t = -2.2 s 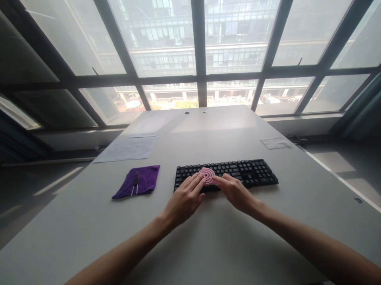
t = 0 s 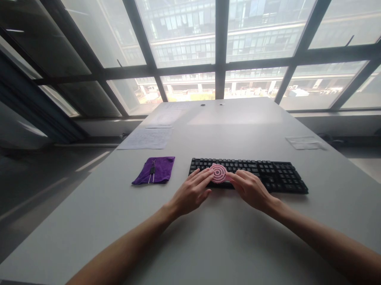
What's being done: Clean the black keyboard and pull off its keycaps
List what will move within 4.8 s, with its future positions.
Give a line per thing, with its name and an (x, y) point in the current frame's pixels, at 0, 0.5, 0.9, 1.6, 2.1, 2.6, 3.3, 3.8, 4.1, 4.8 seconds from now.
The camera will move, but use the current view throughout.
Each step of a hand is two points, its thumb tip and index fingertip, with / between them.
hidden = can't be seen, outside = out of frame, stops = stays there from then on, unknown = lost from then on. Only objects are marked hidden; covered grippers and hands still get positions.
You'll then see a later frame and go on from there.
pink spiral brush: (221, 174) (238, 168) (245, 165) hidden hidden (308, 141) (308, 145) stops
black wire keycap puller: (152, 170) (152, 170) (152, 170) (152, 170) (152, 170) (152, 170) (152, 170) (152, 171) (152, 171) (173, 176)
left hand: (209, 190)/(217, 175) (204, 182)/(209, 170) (197, 178)/(201, 170) (196, 179)/(199, 171) (195, 178)/(198, 169) (199, 183)/(204, 174) (197, 182)/(202, 177) (166, 163)/(167, 158) (155, 167)/(151, 170) (178, 176)/(175, 180)
right hand: (232, 181)/(226, 177) (250, 178)/(243, 173) (254, 174)/(248, 169) unknown

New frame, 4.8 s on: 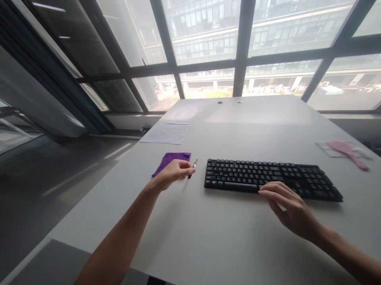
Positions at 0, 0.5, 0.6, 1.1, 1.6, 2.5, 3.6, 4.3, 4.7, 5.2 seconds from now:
black keyboard: (269, 178) (269, 178) (269, 178) (268, 178) (268, 178) (280, 189) stops
black wire keycap puller: (192, 171) (224, 186) (224, 187) (256, 157) (261, 157) (219, 159) (216, 163) (216, 167) (217, 166) (219, 162)
left hand: (196, 171)/(193, 175) (230, 189)/(225, 190) (231, 190)/(226, 191) (215, 180)/(209, 155) (215, 199)/(213, 160) (222, 203)/(216, 167) (222, 195)/(218, 167) (215, 174)/(219, 173) (217, 174)/(219, 175) (217, 173)/(219, 167)
right hand: (269, 200)/(258, 197) (220, 194)/(218, 199) (220, 195)/(219, 199) (255, 155)/(252, 159) (258, 154)/(256, 160) (219, 159)/(220, 165) (216, 164)/(216, 170) (215, 169)/(217, 174) (217, 168)/(218, 172) (218, 165)/(218, 168)

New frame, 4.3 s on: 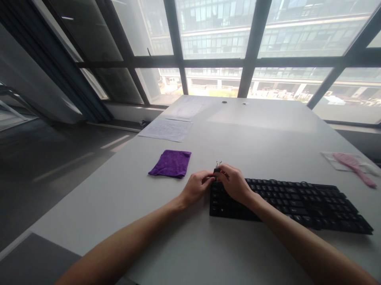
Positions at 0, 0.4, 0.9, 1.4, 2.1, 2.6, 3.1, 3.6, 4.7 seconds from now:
black wire keycap puller: (217, 170) (219, 170) (221, 166) (225, 163) (223, 160) (229, 159) (228, 158) (229, 158) (233, 159)
black keycap: hidden hidden (220, 175) (221, 176) (224, 175) (210, 134) stops
left hand: (216, 178)/(220, 176) (217, 178)/(220, 179) (217, 177)/(220, 171) (217, 179)/(220, 174) (218, 176)/(220, 173) (210, 136)/(210, 134) (209, 136)/(208, 132) (205, 135)/(207, 129) (210, 138)/(212, 131)
right hand: (216, 172)/(218, 178) (218, 172)/(219, 176) (220, 169)/(220, 172) (221, 165)/(223, 171) (221, 163)/(223, 168) (226, 159)/(226, 165) (225, 159)/(226, 166) (226, 159)/(227, 166) (230, 161)/(232, 167)

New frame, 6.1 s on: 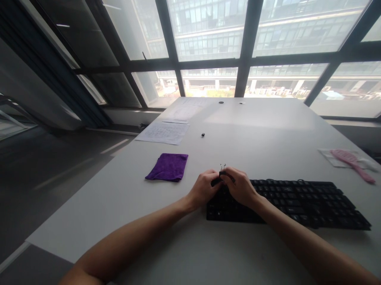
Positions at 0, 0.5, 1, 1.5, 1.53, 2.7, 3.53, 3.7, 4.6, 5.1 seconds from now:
black wire keycap puller: (222, 173) (226, 169) (230, 165) (231, 162) (231, 162) (230, 162) (237, 157) (239, 158) (228, 173) (229, 174)
black keycap: hidden (221, 178) (222, 177) (210, 138) (209, 136) (204, 135) stops
left hand: (224, 181)/(224, 184) (223, 181)/(222, 173) (222, 178)/(228, 176) (211, 142)/(212, 136) (211, 139)/(211, 132) (205, 137)/(204, 128) (203, 130)/(204, 127) (215, 155)/(219, 150) (228, 186)/(228, 182) (230, 183)/(231, 183)
right hand: (223, 175)/(224, 181) (225, 172)/(227, 177) (227, 166)/(229, 172) (228, 163)/(230, 170) (228, 163)/(230, 170) (227, 163)/(229, 170) (234, 158)/(234, 165) (235, 160)/(235, 167) (228, 175)/(231, 183) (230, 176)/(230, 182)

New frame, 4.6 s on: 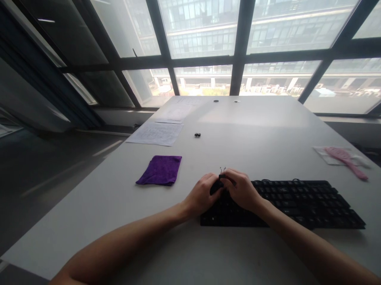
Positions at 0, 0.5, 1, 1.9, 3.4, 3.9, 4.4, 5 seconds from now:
black wire keycap puller: (222, 176) (224, 177) (228, 173) (231, 167) (231, 165) (231, 165) (234, 163) (232, 169)
black keycap: hidden hidden (222, 181) (224, 181) (204, 133) stops
left hand: (223, 189)/(223, 185) (225, 186)/(226, 185) (224, 184)/(227, 181) (223, 183)/(227, 180) (203, 137)/(204, 136) (201, 137)/(202, 136) (202, 130)/(204, 123) (217, 181)/(226, 181)
right hand: (223, 178)/(226, 186) (225, 179)/(224, 185) (227, 175)/(227, 182) (227, 170)/(229, 176) (228, 167)/(231, 174) (228, 167)/(231, 174) (231, 164)/(233, 171) (231, 172)/(232, 176)

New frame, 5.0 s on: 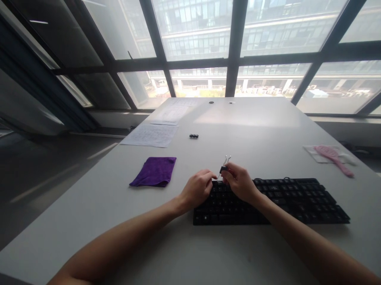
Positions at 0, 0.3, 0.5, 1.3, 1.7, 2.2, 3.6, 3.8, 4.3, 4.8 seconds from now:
black wire keycap puller: (224, 169) (220, 170) (220, 173) (221, 177) (222, 177) (229, 168) (230, 162) (231, 161) (232, 162) (229, 167)
black keycap: hidden hidden hidden hidden hidden (222, 181) (200, 135) stops
left hand: (210, 182)/(219, 181) (212, 182)/(219, 183) (216, 186)/(220, 184) (223, 183)/(220, 187) (223, 183)/(221, 186) (222, 185)/(224, 177) (200, 138)/(200, 137) (200, 138)/(200, 136) (205, 139)/(206, 134) (219, 178)/(225, 177)
right hand: (223, 172)/(224, 176) (221, 173)/(223, 179) (221, 176)/(223, 182) (222, 179)/(223, 185) (224, 178)/(224, 185) (227, 171)/(229, 177) (229, 164)/(229, 171) (229, 164)/(229, 170) (230, 163)/(231, 170) (228, 170)/(229, 175)

